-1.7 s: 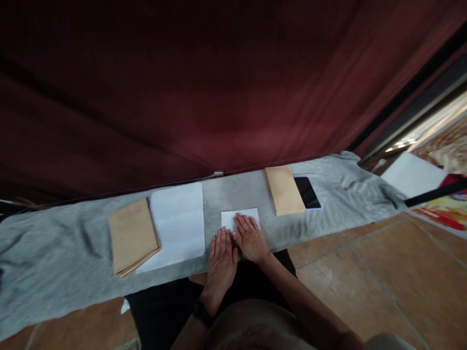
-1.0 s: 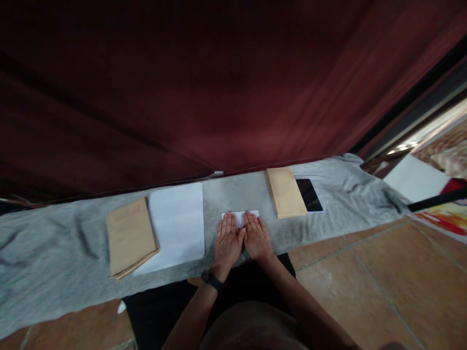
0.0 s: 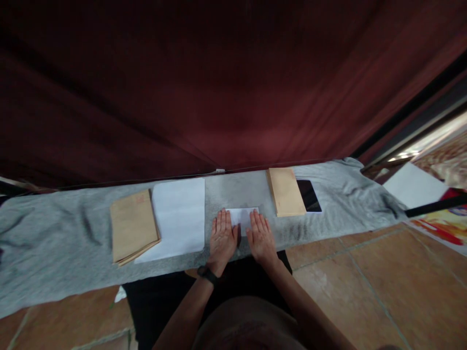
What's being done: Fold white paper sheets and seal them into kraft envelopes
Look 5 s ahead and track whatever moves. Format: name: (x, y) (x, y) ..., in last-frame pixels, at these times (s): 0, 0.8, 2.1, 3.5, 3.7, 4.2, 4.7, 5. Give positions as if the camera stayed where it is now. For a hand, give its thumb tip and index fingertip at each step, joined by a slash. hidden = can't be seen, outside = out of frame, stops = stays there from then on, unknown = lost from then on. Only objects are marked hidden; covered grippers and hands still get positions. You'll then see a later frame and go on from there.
left hand: (235, 228)/(227, 213) (228, 231)/(226, 219) (226, 227)/(225, 212) (235, 239)/(231, 222) (232, 238)/(229, 220) (244, 230)/(243, 214) (233, 232)/(229, 216) (241, 238)/(240, 222)
right hand: (248, 231)/(250, 215) (252, 238)/(255, 221) (260, 222)/(258, 223) (257, 234)/(258, 218) (258, 232)/(259, 216) (247, 225)/(247, 212) (259, 226)/(259, 211) (252, 245)/(251, 228)

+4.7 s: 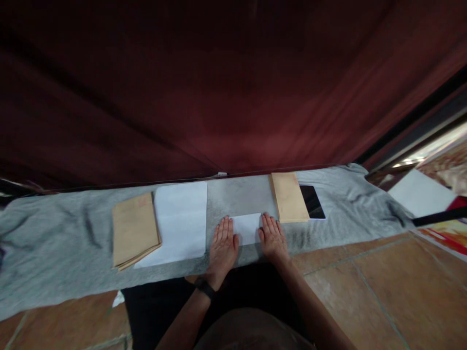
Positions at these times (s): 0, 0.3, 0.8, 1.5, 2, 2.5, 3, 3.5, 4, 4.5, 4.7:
folded white paper: (244, 229) (244, 229) (245, 230) (242, 218) (251, 232) stops
left hand: (235, 237)/(231, 221) (242, 244)/(243, 227) (243, 251)/(237, 233) (236, 228)/(242, 223) (231, 231)/(230, 227) (231, 234)/(233, 224) (251, 238)/(246, 223) (230, 242)/(225, 225) (126, 246)/(114, 241) (251, 246)/(246, 227) (247, 247)/(243, 229)
right hand: (261, 232)/(262, 217) (254, 252)/(253, 234) (266, 238)/(264, 232) (267, 228)/(265, 218) (264, 229)/(261, 228) (256, 235)/(256, 220) (248, 246)/(242, 230) (255, 247)/(251, 233) (253, 245)/(251, 229) (251, 246)/(247, 230) (262, 247)/(262, 230)

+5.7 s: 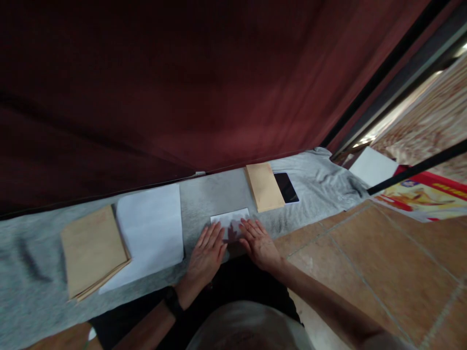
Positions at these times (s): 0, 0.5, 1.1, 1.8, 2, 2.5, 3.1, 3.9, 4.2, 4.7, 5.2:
left hand: (224, 246)/(226, 230) (226, 237)/(220, 220) (218, 241)/(213, 225) (231, 263)/(230, 247) (233, 262)/(230, 246) (228, 253)/(230, 240) (222, 243)/(227, 235) (215, 240)/(215, 237) (209, 231)/(202, 220) (208, 229)/(206, 208) (237, 238)/(229, 222)
right hand: (241, 242)/(237, 228) (237, 230)/(240, 214) (238, 231)/(242, 213) (215, 248)/(208, 236) (215, 236)/(209, 224) (237, 241)/(230, 228) (240, 237)/(230, 231) (240, 231)/(241, 228) (239, 233)/(242, 233) (238, 238)/(233, 226) (238, 237)/(232, 223)

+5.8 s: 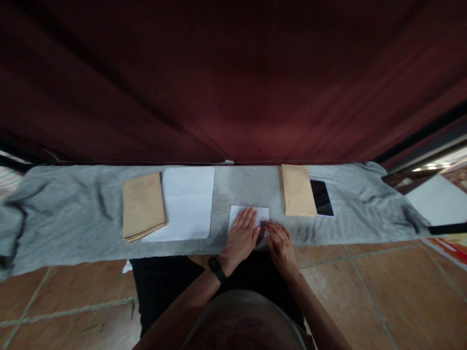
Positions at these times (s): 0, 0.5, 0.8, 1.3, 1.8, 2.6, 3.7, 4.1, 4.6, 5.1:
left hand: (258, 230)/(257, 215) (270, 226)/(268, 211) (256, 218)/(254, 203) (257, 239)/(259, 225) (259, 240)/(258, 224) (257, 239)/(258, 222) (234, 222)/(233, 211) (233, 221)/(233, 213) (256, 229)/(247, 211) (246, 229)/(238, 211)
right hand: (270, 239)/(264, 226) (272, 248)/(263, 236) (272, 249)/(263, 236) (270, 227)/(268, 224) (266, 227)/(266, 224) (264, 226)/(264, 224) (270, 215)/(270, 207) (250, 227)/(251, 213) (255, 230)/(253, 214) (262, 232)/(267, 215)

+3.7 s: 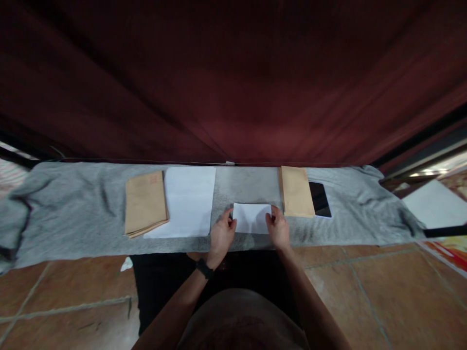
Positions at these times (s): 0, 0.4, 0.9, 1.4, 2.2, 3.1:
left hand: (234, 221)/(233, 210) (233, 220)/(233, 212) (255, 228)/(247, 210) (246, 228)/(238, 210) (248, 233)/(249, 217) (240, 231)/(246, 227)
right hand: (269, 215)/(270, 207) (249, 226)/(250, 213) (254, 229)/(253, 213) (261, 231)/(266, 214) (257, 237)/(262, 219) (257, 234)/(255, 221)

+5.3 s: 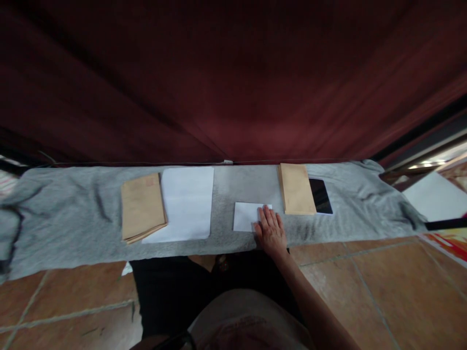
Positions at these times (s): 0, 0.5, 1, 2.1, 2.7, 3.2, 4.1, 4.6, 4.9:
kraft envelope: (142, 205) (142, 205) (142, 205) (142, 205) (142, 205) (142, 205) (142, 205) (139, 205) (127, 212)
right hand: (257, 225)/(260, 209) (256, 225)/(260, 209) (256, 226)/(260, 209) (249, 222)/(249, 208) (260, 226)/(264, 209) (257, 232)/(258, 215) (252, 225)/(251, 210) (249, 230)/(249, 213) (250, 230)/(248, 214)

